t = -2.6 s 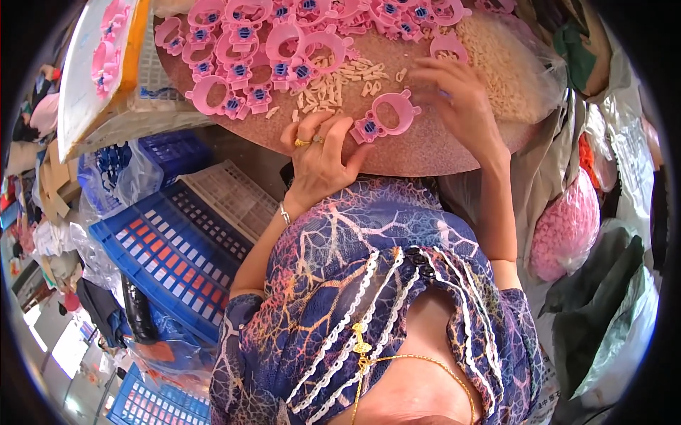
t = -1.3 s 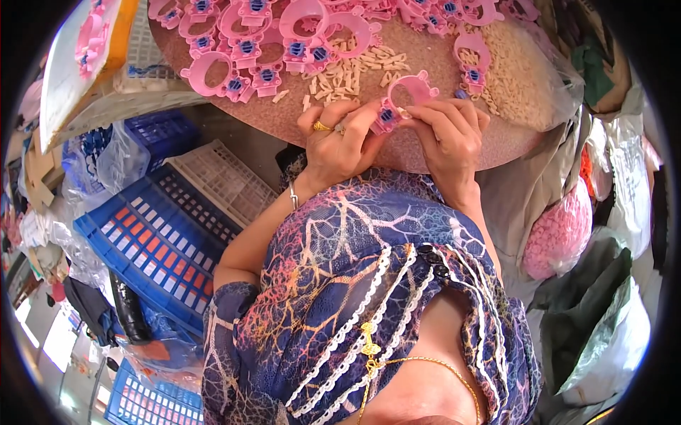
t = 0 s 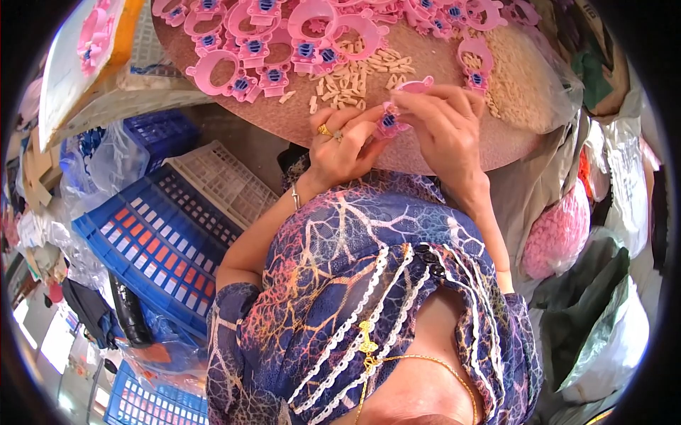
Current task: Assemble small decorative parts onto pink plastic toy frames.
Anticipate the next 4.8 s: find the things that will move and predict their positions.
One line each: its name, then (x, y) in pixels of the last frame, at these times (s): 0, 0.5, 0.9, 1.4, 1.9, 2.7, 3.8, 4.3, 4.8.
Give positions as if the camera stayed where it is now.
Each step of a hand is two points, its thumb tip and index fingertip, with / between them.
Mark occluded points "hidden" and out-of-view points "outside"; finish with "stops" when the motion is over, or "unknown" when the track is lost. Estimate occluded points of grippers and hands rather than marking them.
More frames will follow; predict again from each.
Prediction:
right hand: (409, 116)/(399, 94) (402, 114)/(403, 87) (410, 121)/(400, 104) (408, 120)/(402, 106) (445, 120)/(444, 105) (461, 124)/(466, 112) (405, 147)/(423, 118) (477, 136)/(478, 131) (420, 137)/(418, 130)

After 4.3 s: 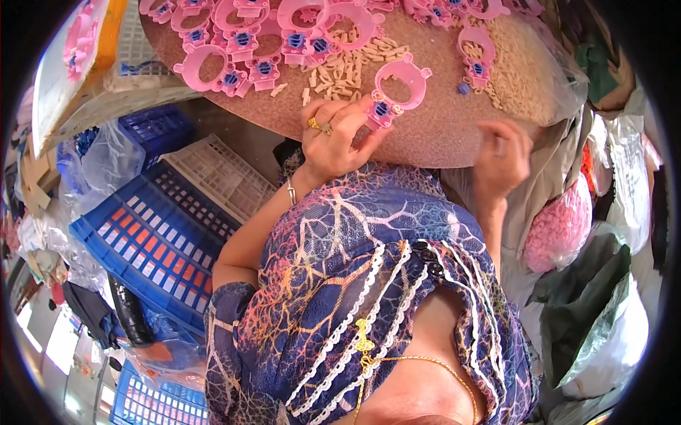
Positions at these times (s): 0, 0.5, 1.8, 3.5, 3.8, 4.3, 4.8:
pink bear-shaped toy frame with blue button: (397, 91) (399, 92) (407, 101) (351, 144) (367, 127) (382, 120) (400, 116)
left hand: (384, 126)/(370, 108) (385, 126)/(373, 105) (386, 132)/(381, 116) (323, 140)/(346, 146) (353, 147)/(335, 162) (377, 139)/(377, 116) (382, 136)/(388, 117)
right hand: (478, 128)/(479, 123) (419, 129)/(417, 122) (434, 104)/(449, 81) (366, 155)/(352, 136) (386, 141)/(368, 126) (401, 126)/(387, 109) outside

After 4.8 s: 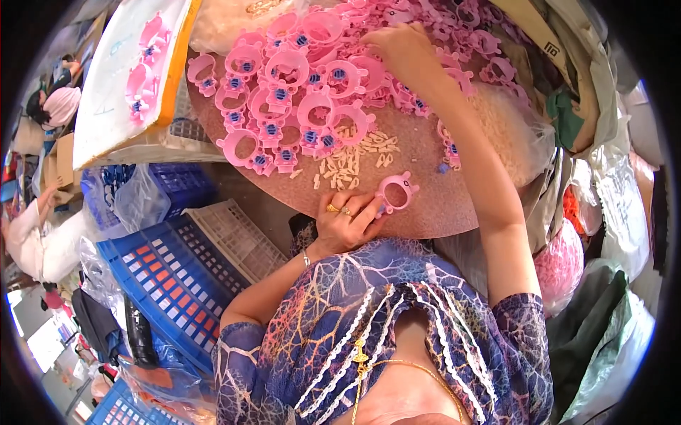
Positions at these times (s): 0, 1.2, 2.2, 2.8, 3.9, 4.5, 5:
small pink plastic part: hidden hidden hidden hidden (434, 164) (407, 208) (398, 205)
right hand: (380, 46)/(372, 40) (395, 207)/(392, 200) (390, 191)/(391, 189) (401, 150)/(392, 137) (428, 167)/(427, 155) (402, 211)/(404, 201) (401, 203)/(407, 192)

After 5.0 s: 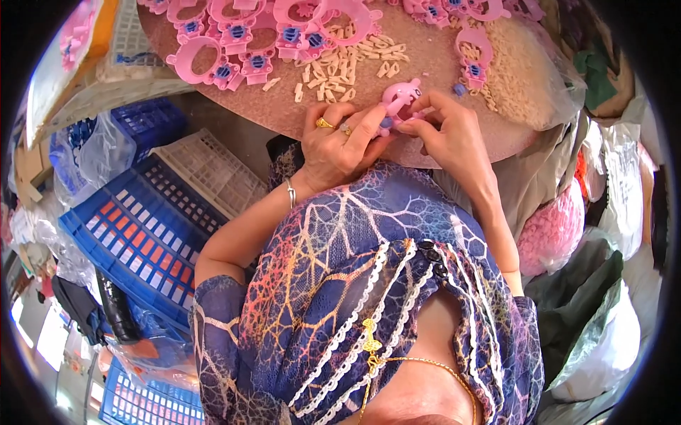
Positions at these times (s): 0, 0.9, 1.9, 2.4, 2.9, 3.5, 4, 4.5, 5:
pink bear-shaped toy frame with blue button: (398, 104) (332, 8) hidden hidden hidden hidden hidden hidden hidden
pink bear-shaped toy frame with blue button: (473, 55) (473, 55) (473, 55) (473, 55) (473, 55) (473, 55) (465, 51) (432, 71) (425, 74)
left hand: (383, 136)/(385, 107) (270, 43)/(307, 20) unknown
right hand: (405, 123)/(413, 111) (428, 134)/(430, 122) (418, 144)/(427, 137) (407, 150)/(413, 144) (423, 125)/(427, 117) (457, 77)/(489, 63) (449, 69)/(469, 65) (412, 104)/(432, 91) (464, 83)/(468, 74)

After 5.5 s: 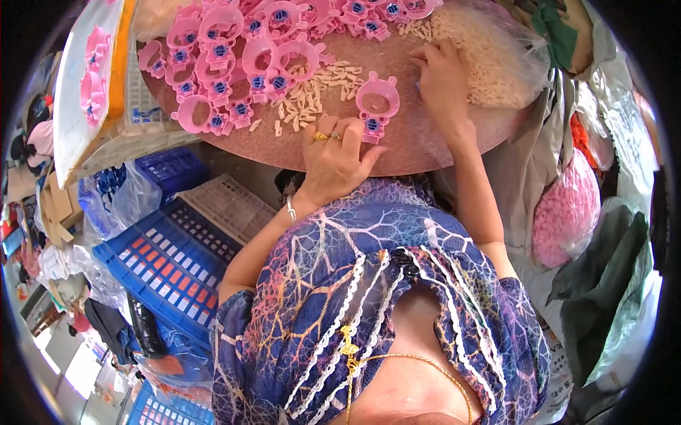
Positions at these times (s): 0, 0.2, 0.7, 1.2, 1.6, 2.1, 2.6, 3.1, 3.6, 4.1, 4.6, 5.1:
pink bear-shaped toy frame with blue button: (377, 105) (374, 106) (378, 102) (377, 99) (379, 102) (388, 132) (381, 127) (378, 121) (376, 118) (374, 111) (361, 103) (365, 107)
left hand: (379, 150)/(361, 124) (376, 149)/(358, 124) (384, 148)/(363, 117) (380, 135)/(367, 109) (377, 136)/(361, 110) (378, 158)/(372, 137) (374, 159)/(365, 135) (374, 152)/(363, 130) (373, 152)/(361, 136) (371, 149)/(354, 128) (356, 144)/(331, 121) (353, 149)/(326, 124)
right hand: (419, 57)/(416, 51) (419, 81)/(413, 74) (408, 121)/(405, 101) (398, 123)/(386, 110) (403, 114)/(384, 87) (406, 98)/(395, 73) (376, 92)/(370, 83) (396, 132)/(382, 121) (386, 139)/(375, 128) (399, 130)/(392, 98) (427, 102)/(427, 87) (424, 90)/(423, 77)

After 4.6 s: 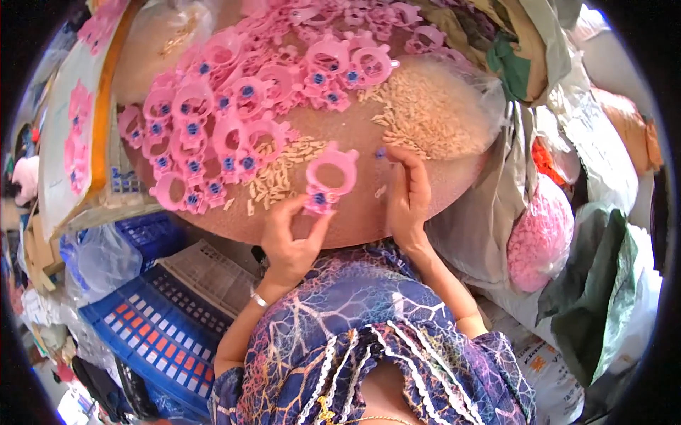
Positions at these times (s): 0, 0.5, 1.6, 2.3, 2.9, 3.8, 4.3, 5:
pink bear-shaped toy frame with blue button: (329, 178) (331, 181) (344, 186) (346, 192) (340, 208) (350, 182) (308, 238) (301, 237)
left hand: (327, 215)/(302, 195) (325, 219)/(297, 199) (337, 220)/(321, 199) (340, 224)/(324, 208) (342, 226)/(331, 209) (329, 215)/(343, 188) (283, 249)/(300, 247) (284, 250)/(301, 244)
right hand: (392, 167)/(390, 152) (388, 156)/(386, 142) (351, 215)/(342, 202) (349, 214)/(337, 198) (333, 179)/(315, 140) (369, 180)/(372, 159) (384, 185)/(384, 166) (321, 241)/(307, 226)

